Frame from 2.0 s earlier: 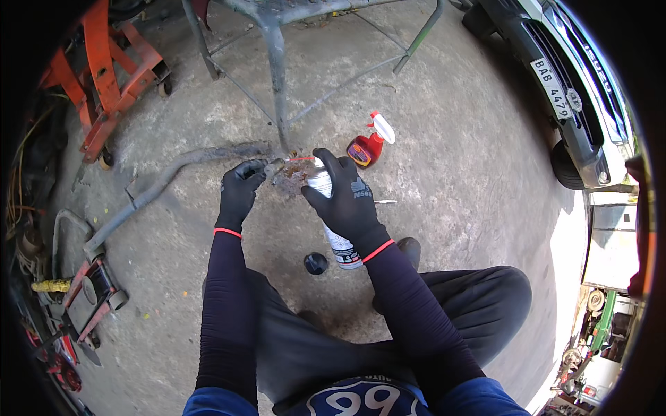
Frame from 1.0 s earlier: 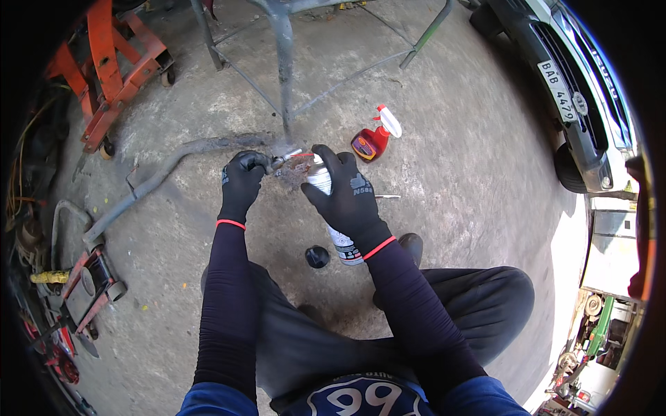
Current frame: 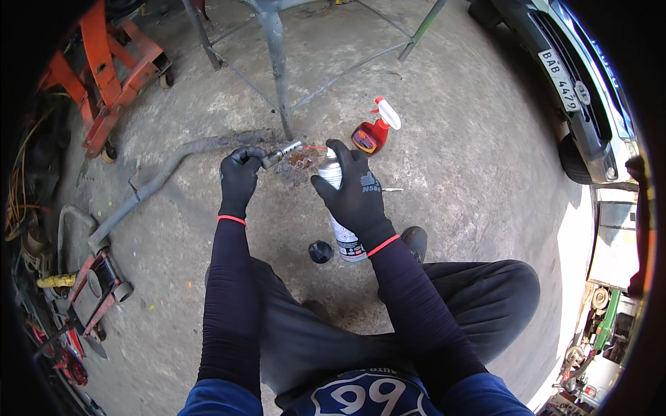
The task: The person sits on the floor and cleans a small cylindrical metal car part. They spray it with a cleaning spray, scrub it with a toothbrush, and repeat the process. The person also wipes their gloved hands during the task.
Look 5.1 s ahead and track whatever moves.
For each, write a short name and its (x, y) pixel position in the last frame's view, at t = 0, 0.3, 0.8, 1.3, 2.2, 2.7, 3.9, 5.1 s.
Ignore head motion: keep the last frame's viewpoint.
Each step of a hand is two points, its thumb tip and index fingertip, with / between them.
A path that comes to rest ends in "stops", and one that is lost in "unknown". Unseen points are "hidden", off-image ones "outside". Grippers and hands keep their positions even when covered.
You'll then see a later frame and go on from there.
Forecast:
cylindrical metal solenoid valve: (281, 154) (278, 153) (277, 149) (258, 141) (258, 143) (259, 143) (244, 146) (270, 151)
white aerosol can with red straw: (341, 207) (337, 208) (343, 207) (355, 212) (340, 206) (337, 206) (332, 211) (331, 216)
left hand: (256, 161)/(262, 154) (255, 159)/(261, 152) (251, 154)/(256, 146) (229, 150)/(237, 148) (229, 152)/(236, 153) (229, 151)/(236, 153) (214, 152)/(225, 151) (252, 146)/(253, 157)
right hand: (315, 179)/(333, 141) (306, 186)/(321, 145) (318, 181)/(336, 142) (349, 179)/(367, 153) (320, 180)/(339, 144) (317, 179)/(336, 142) (315, 176)/(335, 147) (306, 191)/(320, 152)

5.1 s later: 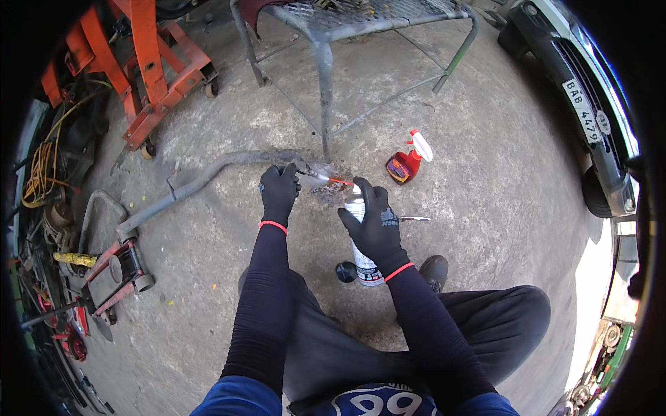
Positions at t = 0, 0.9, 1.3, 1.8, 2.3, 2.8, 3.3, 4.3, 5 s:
white aerosol can with red straw: (363, 237) (362, 237) (348, 235) (347, 236) (380, 227) (361, 233) stops
right hand: (343, 212)/(359, 177) (338, 213)/(353, 178) (330, 215)/(341, 179) (330, 215)/(342, 178) (358, 200)/(376, 166) (338, 209)/(354, 172) stops

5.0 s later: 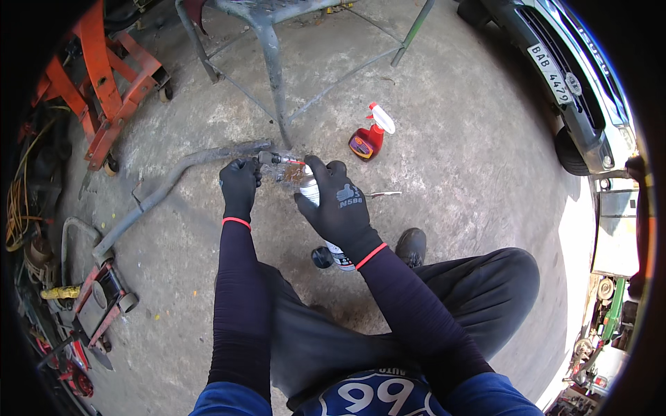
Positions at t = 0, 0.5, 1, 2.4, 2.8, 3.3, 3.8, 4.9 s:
cylindrical metal solenoid valve: (277, 158) (277, 160) (273, 162) (270, 161) (255, 175) (250, 154) (257, 152) (247, 160)
white aerosol can with red straw: (328, 217) (338, 215) (336, 214) (352, 212) (351, 221) stops
toothbrush: (384, 193) (384, 193) (384, 193) (384, 193) (384, 193) (364, 198) (322, 154) (309, 139)
left hand: (253, 159)/(256, 164) (252, 160)/(254, 160) (252, 160)/(253, 157) (254, 160)/(255, 171) (250, 180)/(252, 183) (238, 162)/(236, 173) (237, 165)/(245, 174) (216, 177)/(228, 178)
right hand: (301, 198)/(312, 158) (313, 193)/(326, 156) (316, 191)/(330, 154) (340, 225)/(358, 180) (360, 226)/(348, 193) (369, 194)/(369, 195) (327, 161)/(330, 153) (312, 146)/(315, 155)

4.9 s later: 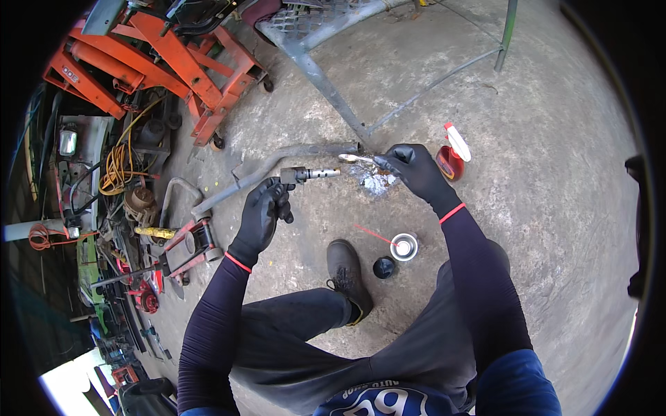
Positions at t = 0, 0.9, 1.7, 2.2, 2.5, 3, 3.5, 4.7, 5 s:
cylindrical metal solenoid valve: (309, 174) (313, 182) (300, 176) (303, 178) (301, 185) (317, 187) (324, 180) (321, 191) (318, 190)
toothbrush: (368, 160) (371, 164) (380, 157) (382, 158) (381, 161) (371, 186) (369, 192) (365, 195) (353, 204)
left hand: (278, 187)/(290, 187) (279, 196)/(290, 188) (267, 193)/(278, 181) (268, 195)/(280, 178) (260, 189)/(277, 179) (295, 171)/(301, 170) (304, 165)/(309, 163) (310, 153)/(308, 161) (308, 160)/(307, 153)
right hand: (377, 165)/(383, 172) (375, 168)/(383, 174) (387, 157)/(395, 169) (390, 157)/(398, 169) (390, 160)/(399, 169) (378, 184)/(390, 178) (375, 192)/(391, 182) (365, 198)/(384, 185) (363, 200)/(381, 187)

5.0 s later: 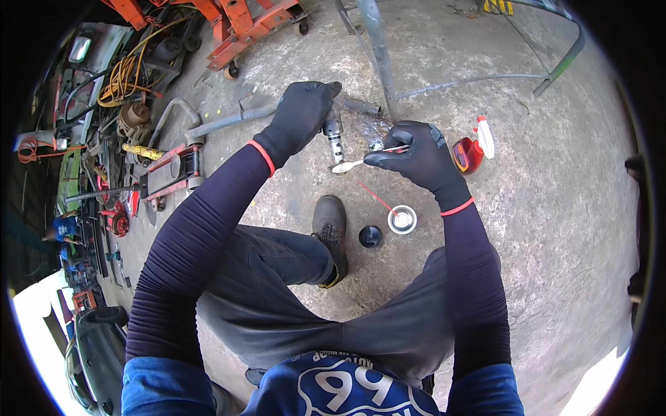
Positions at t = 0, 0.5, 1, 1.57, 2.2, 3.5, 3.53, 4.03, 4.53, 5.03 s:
cylindrical metal solenoid valve: (334, 135) (330, 133) (319, 124) (321, 121) (312, 111) (318, 114) (313, 120) (313, 124) (313, 126) (315, 120)
toothbrush: (368, 159) (379, 152) (394, 144) (392, 145) (375, 136) (391, 127) (398, 120) (388, 124) (387, 126) (386, 134)
left hand: (334, 100)/(334, 95) (328, 84)/(321, 106) (321, 64)/(315, 88) (313, 65)/(314, 87) (301, 75)/(300, 83) (307, 96)/(308, 104) (308, 96)/(309, 104) (306, 100)/(313, 103) stops
right hand: (378, 159)/(399, 152) (391, 153)/(413, 149) (395, 149)/(416, 145) (391, 147)/(410, 148) (382, 135)/(398, 139) (385, 129)/(407, 131) (386, 127)/(408, 129) (378, 131)/(404, 132) (381, 133)/(401, 132) (377, 140)/(401, 135)

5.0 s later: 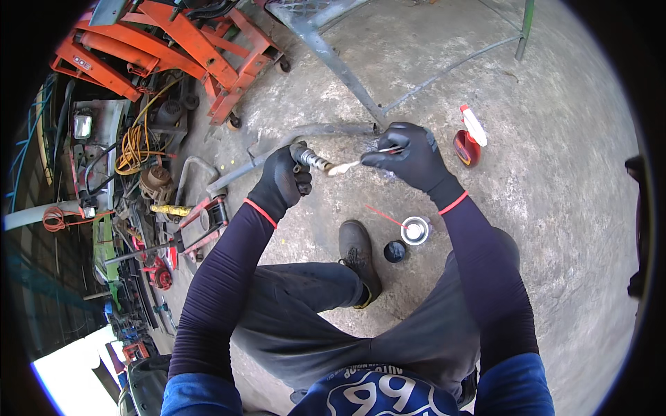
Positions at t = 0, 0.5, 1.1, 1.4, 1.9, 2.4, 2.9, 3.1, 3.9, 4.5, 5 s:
cylindrical metal solenoid valve: (310, 158) (307, 157) (328, 117) (336, 134) (342, 132) (343, 133) (343, 136) (339, 133) (332, 127) stops
toothbrush: (362, 161) (363, 161) (459, 242) stops
red trigger spray bottle: (468, 141) (468, 141) (468, 141) (463, 141) (428, 173) (426, 175) (424, 175) (427, 174) (416, 170) (453, 150) (460, 152)
left hand: (300, 144)/(303, 148) (300, 145)/(299, 152) (288, 126)/(300, 127) (310, 123)/(311, 141) (315, 126)/(321, 126) (317, 126)/(323, 126) (316, 129)/(323, 129) (307, 128)/(316, 128) (296, 129)/(304, 136) (303, 130)/(316, 145) (301, 141)/(315, 150)
right hand: (365, 163)/(387, 152) (364, 164)/(389, 157) (468, 170)/(491, 149) (448, 136)/(458, 114) (408, 166)/(405, 147) (402, 167)/(397, 147) (399, 167)/(395, 146) (402, 165)/(398, 144) (391, 162)/(388, 140) (437, 139)/(441, 127) (477, 187)/(484, 174)

